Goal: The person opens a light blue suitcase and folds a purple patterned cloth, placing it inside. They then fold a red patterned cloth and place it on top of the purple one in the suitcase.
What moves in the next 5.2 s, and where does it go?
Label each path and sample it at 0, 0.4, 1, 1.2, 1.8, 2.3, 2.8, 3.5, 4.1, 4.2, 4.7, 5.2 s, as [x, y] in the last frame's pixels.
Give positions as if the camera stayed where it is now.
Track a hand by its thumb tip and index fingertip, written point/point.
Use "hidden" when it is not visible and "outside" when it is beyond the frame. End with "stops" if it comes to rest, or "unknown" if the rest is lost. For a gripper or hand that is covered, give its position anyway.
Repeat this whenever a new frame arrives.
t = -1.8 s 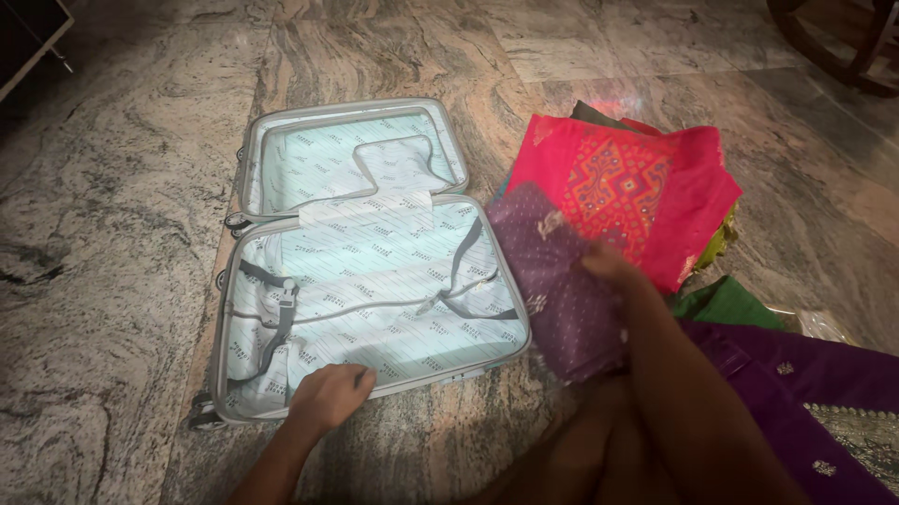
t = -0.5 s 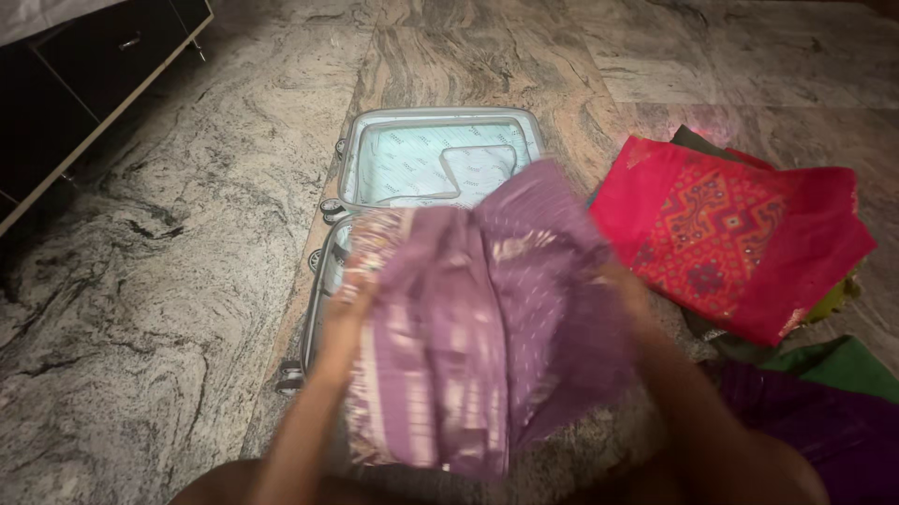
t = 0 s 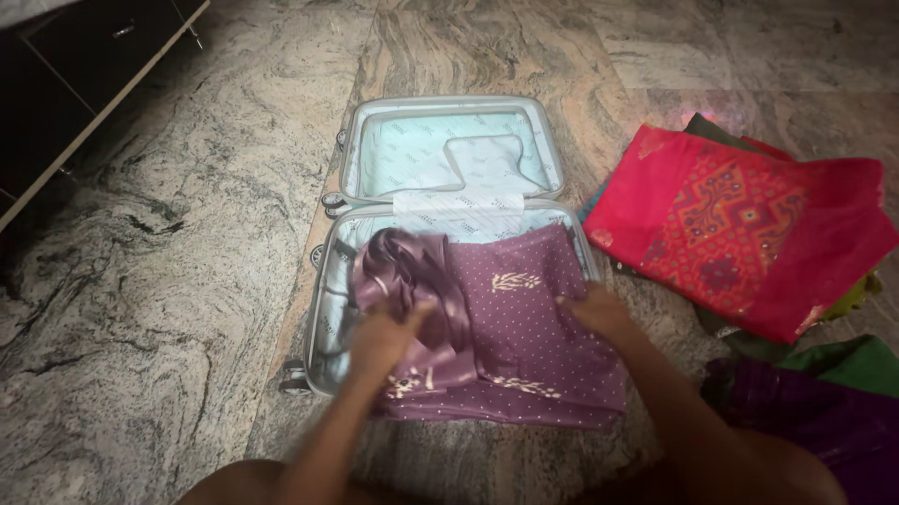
purple patterned cloth: [489, 325] [494, 320] [468, 326] [471, 326] [486, 353] [483, 341] [467, 343] [490, 345] [471, 339] [473, 344] [466, 344] [475, 347]
left hand: [429, 308]/[398, 326] [392, 326]/[384, 326] [339, 327]/[319, 343] [321, 324]/[317, 329] [467, 288]/[475, 259] [447, 298]/[414, 265] [357, 281]/[326, 250] [432, 300]/[429, 270] [395, 272]/[345, 233] [368, 301]/[341, 238] [349, 316]/[309, 308] [367, 317]/[332, 297]
right hand: [565, 304]/[578, 299] [569, 277]/[562, 265] [580, 312]/[619, 281] [592, 323]/[614, 307] [465, 303]/[462, 284] [497, 303]/[502, 270] [548, 272]/[583, 237] [437, 304]/[435, 274] [535, 271]/[563, 239] [541, 266]/[572, 231] [587, 300]/[595, 295] [575, 285]/[589, 278]

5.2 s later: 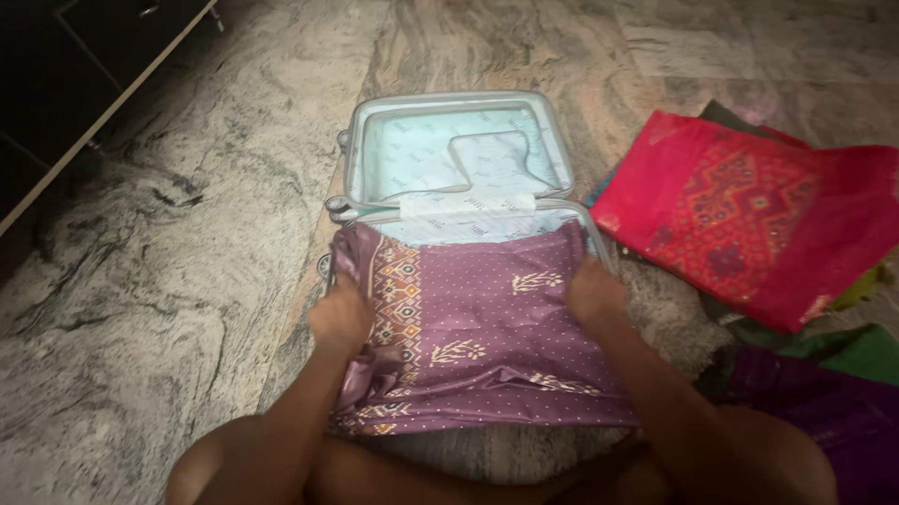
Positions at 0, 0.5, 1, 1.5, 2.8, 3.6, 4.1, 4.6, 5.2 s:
purple patterned cloth: [475, 332] [487, 338] [485, 331] [467, 273] [467, 277] [458, 282] [464, 279] [465, 283] [471, 277]
left hand: [371, 301]/[338, 281] [377, 311]/[381, 291] [355, 285]/[351, 291] [347, 246]/[331, 216] [446, 388]/[440, 329] [406, 335]/[392, 290] [419, 393]/[413, 330] [321, 299]/[315, 301] [325, 314]/[326, 311]
right hand: [576, 275]/[591, 268] [570, 281]/[579, 272] [585, 252]/[591, 254] [580, 218]/[604, 194] [513, 373]/[509, 323] [574, 282]/[605, 250] [519, 367]/[525, 316] [515, 346]/[536, 315] [416, 308]/[410, 301]

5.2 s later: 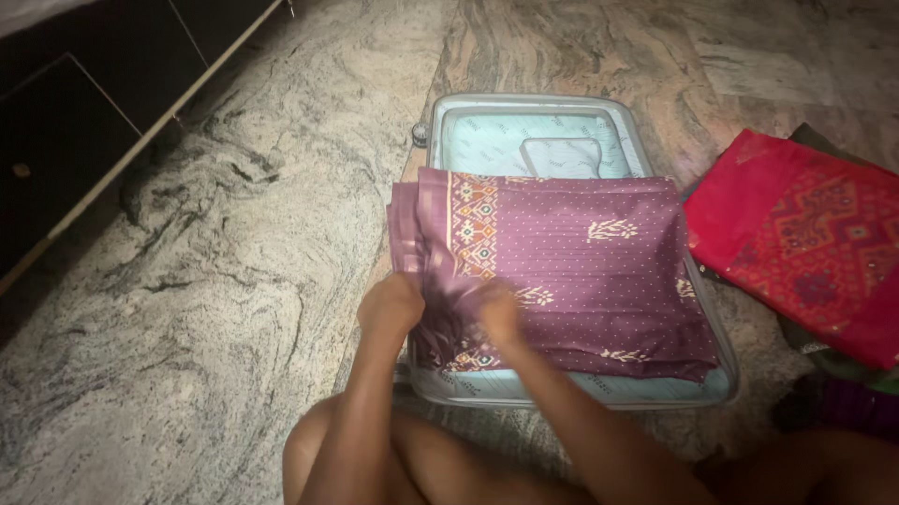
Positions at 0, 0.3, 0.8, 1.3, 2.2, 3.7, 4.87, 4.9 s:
purple patterned cloth: [551, 275] [545, 275] [548, 271] [554, 269] [552, 272] [540, 273] [531, 272] [527, 271]
left hand: [410, 293]/[408, 290] [421, 292]/[413, 290] [452, 301]/[440, 300] [441, 274]/[437, 264] [437, 248]/[432, 260] [461, 265]/[454, 232] [657, 248]/[638, 267] [652, 247]/[634, 265]
right hand: [485, 300]/[478, 292] [542, 277]/[534, 282] [505, 281]/[496, 286] [455, 314]/[467, 295] [457, 307]/[457, 286] [550, 320]/[560, 289] [653, 288]/[676, 273] [654, 290]/[680, 272]

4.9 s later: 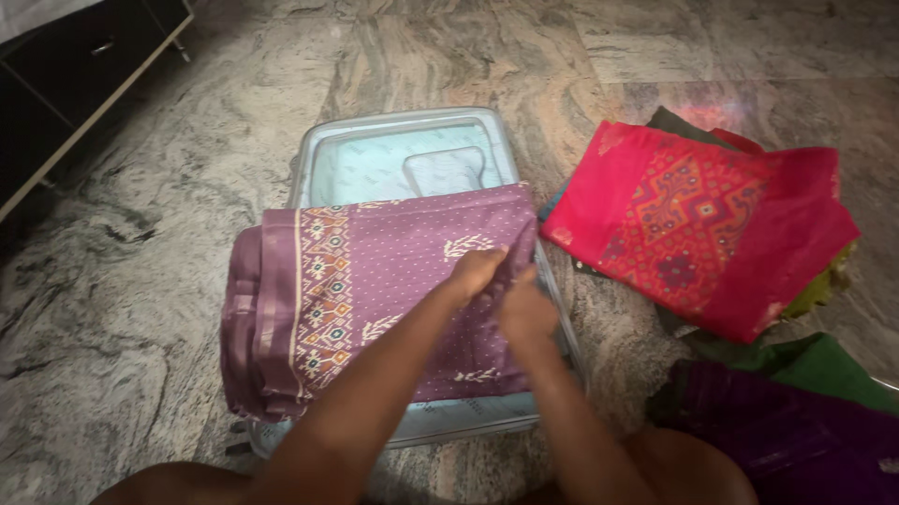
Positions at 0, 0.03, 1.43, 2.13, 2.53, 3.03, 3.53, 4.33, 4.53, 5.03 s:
purple patterned cloth: [386, 299] [382, 299] [397, 301] [405, 294] [442, 294] [449, 298] [439, 308] [426, 304] [433, 310] [442, 305]
left hand: [505, 254]/[498, 274] [499, 254]/[493, 272] [257, 268]/[272, 264] [288, 209]/[278, 198] [371, 201]/[367, 192] [366, 333]/[363, 325] [382, 407]/[367, 348] [421, 412]/[406, 352] [423, 422]/[410, 359] [336, 331]/[340, 327]
right hand: [508, 294]/[531, 275] [510, 296]/[534, 273] [323, 324]/[317, 310] [293, 321]/[333, 284] [379, 302]/[394, 278] [393, 304]/[395, 291] [383, 312]/[387, 293] [348, 307]/[326, 289] [405, 335]/[407, 315] [334, 391]/[359, 352]

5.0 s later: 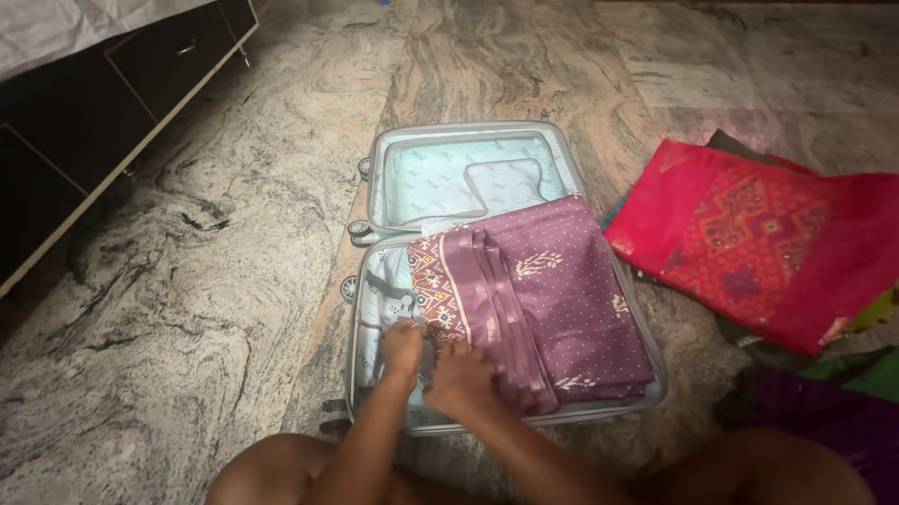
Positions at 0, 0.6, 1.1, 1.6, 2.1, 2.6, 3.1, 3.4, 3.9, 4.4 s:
purple patterned cloth: [531, 309] [517, 309] [498, 318] [516, 314] [528, 322] [504, 285] [494, 319] [494, 340] [489, 323] [481, 317]
left hand: [423, 328]/[423, 326] [426, 306]/[423, 312] [426, 244]/[412, 259] [468, 280]/[462, 236] [439, 361]/[431, 353] [403, 249]/[410, 240] [429, 373]/[427, 359] [415, 398]/[428, 376] [395, 322]/[386, 315] [413, 318]/[397, 300]
right hand: [434, 384]/[454, 348] [472, 375]/[452, 356] [478, 364]/[471, 347] [533, 339]/[520, 313] [594, 336]/[569, 334] [603, 247]/[575, 227] [588, 353]/[565, 345] [586, 366]/[573, 360] [591, 332]/[582, 319] [563, 296]/[564, 293]

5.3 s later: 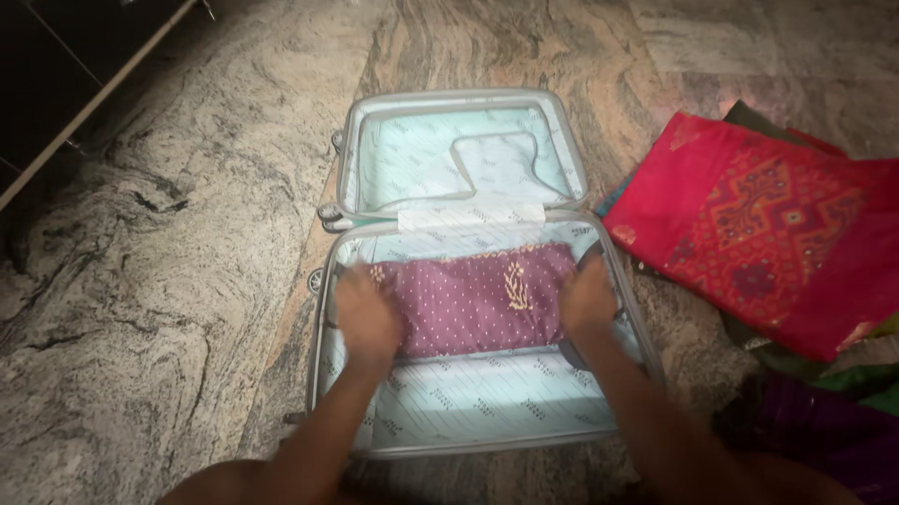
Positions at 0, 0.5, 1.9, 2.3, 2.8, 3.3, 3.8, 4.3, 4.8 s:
purple patterned cloth: [475, 302] [472, 301] [468, 302] [480, 278] [464, 305] [476, 306] [486, 302] [465, 297] [474, 298]
gray suitcase strap: [344, 287] [344, 287] [334, 376] [275, 353] [268, 361] [349, 416] stops
gray suitcase strap: [573, 337] [573, 337] [573, 337] [573, 337] [573, 337] [604, 364] [730, 273] [649, 345] [649, 345]
left hand: [388, 290]/[365, 268] [456, 301]/[447, 272] [385, 370]/[371, 347] [295, 304]/[303, 298] [275, 321]/[238, 312] [535, 375]/[530, 346] [572, 357]/[568, 322] [410, 333]/[407, 331] [404, 304]/[403, 304]
right hand: [567, 271]/[587, 259] [458, 308]/[465, 271] [534, 322]/[521, 307] [555, 295]/[551, 279] [521, 346]/[505, 324] [591, 378]/[596, 357] [710, 254]/[706, 251] [526, 336]/[516, 293] [502, 336]/[490, 304]

